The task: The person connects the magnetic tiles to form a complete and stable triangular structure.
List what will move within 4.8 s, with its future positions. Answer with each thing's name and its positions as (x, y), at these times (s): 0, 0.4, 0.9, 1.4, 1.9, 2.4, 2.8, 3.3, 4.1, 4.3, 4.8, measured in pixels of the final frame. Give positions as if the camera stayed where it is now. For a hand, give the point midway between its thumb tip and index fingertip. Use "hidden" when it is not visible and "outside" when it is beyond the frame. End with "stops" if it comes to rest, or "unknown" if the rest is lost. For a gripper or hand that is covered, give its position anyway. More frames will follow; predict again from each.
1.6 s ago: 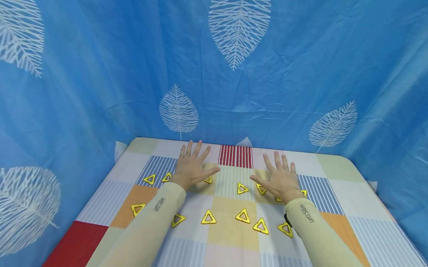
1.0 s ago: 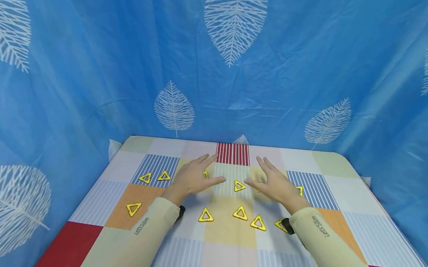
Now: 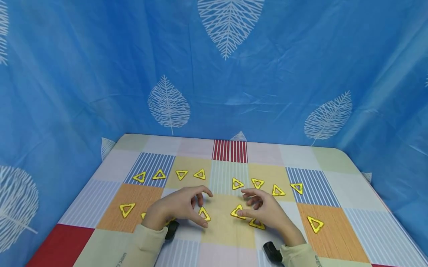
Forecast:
yellow triangular magnetic tile: (204, 215) (204, 215) (204, 215) (213, 214) (220, 214) (220, 214) (222, 212) stops
yellow triangular magnetic tile: (238, 213) (238, 213) (238, 213) (238, 213) (239, 211) (240, 210) (239, 209) (237, 207) (232, 209) stops
left hand: (212, 212) (204, 217) (203, 218) (213, 217) (221, 216) (221, 216) (224, 213) stops
right hand: (241, 203) (240, 211) (239, 213) (239, 213) (240, 212) (242, 211) (241, 209) (239, 207) (233, 208) (231, 209) (229, 211)

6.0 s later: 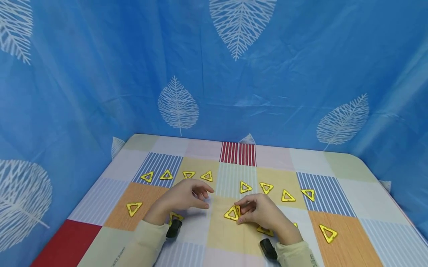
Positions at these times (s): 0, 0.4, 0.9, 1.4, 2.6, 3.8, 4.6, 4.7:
yellow triangular magnetic tile with red back: (148, 177) (148, 177) (148, 177) (148, 177) (148, 174) (199, 181) (226, 208) (230, 209)
left hand: (212, 201) (184, 193) (161, 176) (146, 178) (148, 174) (204, 179) (232, 208) (232, 209)

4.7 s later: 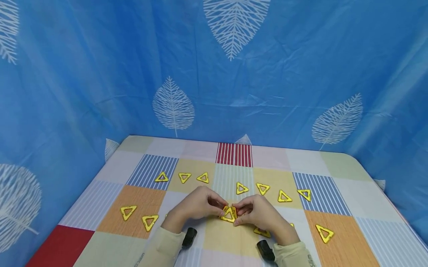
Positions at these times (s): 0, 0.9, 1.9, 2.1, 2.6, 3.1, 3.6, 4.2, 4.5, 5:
yellow triangular magnetic tile with red back: (284, 197) (284, 197) (284, 197) (284, 197) (284, 197) (283, 197) (277, 195) (255, 205) (248, 212) (240, 214)
right hand: (234, 217) (232, 216) (274, 195) (282, 197) (287, 200) (288, 200) (280, 194) (258, 205) (250, 212) (242, 216)

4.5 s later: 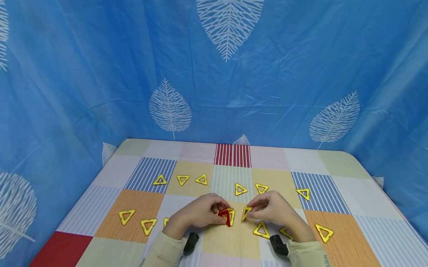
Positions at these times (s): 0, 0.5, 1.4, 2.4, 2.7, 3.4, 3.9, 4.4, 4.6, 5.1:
yellow triangular magnetic tile with red back: (225, 216) (226, 216) (226, 215) (225, 212) (226, 209) (226, 207) stops
yellow triangular magnetic tile with red back: (246, 213) (238, 216) (234, 215) (233, 211) (232, 208) (233, 205) stops
yellow triangular magnetic tile: (166, 221) (166, 221) (166, 221) (166, 221) (166, 221) (166, 221) (166, 221) (166, 221) (166, 221) (175, 224)
left hand: (230, 217) (230, 217) (230, 217) (228, 214) (227, 211) (222, 210) (188, 219) (172, 231) (171, 231) (177, 229)
right hand: (249, 213) (241, 217) (234, 217) (231, 215) (229, 211) (231, 208) stops

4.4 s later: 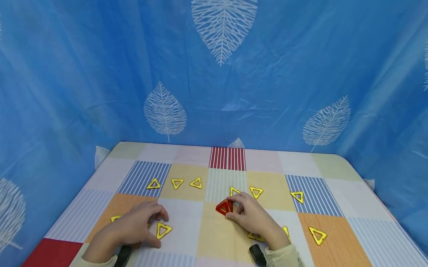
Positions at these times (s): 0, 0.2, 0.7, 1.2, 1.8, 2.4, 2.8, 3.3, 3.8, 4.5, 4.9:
yellow triangular magnetic tile: (163, 231) (163, 231) (168, 228) (195, 228) (222, 240) stops
left hand: (166, 236) (165, 236) (171, 234) (199, 232) (225, 243) (222, 243) stops
right hand: (227, 208) (227, 208) (226, 209) (227, 209) (227, 209) (227, 208) (229, 206) (252, 194) (261, 193) stops

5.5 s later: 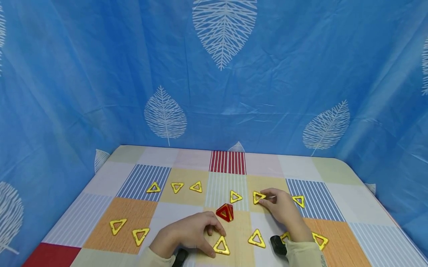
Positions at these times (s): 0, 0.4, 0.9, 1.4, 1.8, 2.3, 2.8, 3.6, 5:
yellow triangular magnetic tile: (221, 246) (221, 246) (222, 244) (223, 238) stops
yellow triangular magnetic tile: (258, 197) (256, 198) (251, 203) (241, 221) (235, 232) (230, 234) stops
left hand: (222, 248) (221, 248) (223, 246) (224, 239) (224, 239) (224, 239) (222, 240) (196, 206) (155, 188)
right hand: (262, 198) (258, 197) (253, 202) (245, 219) (238, 230) (233, 234) (230, 237) stops

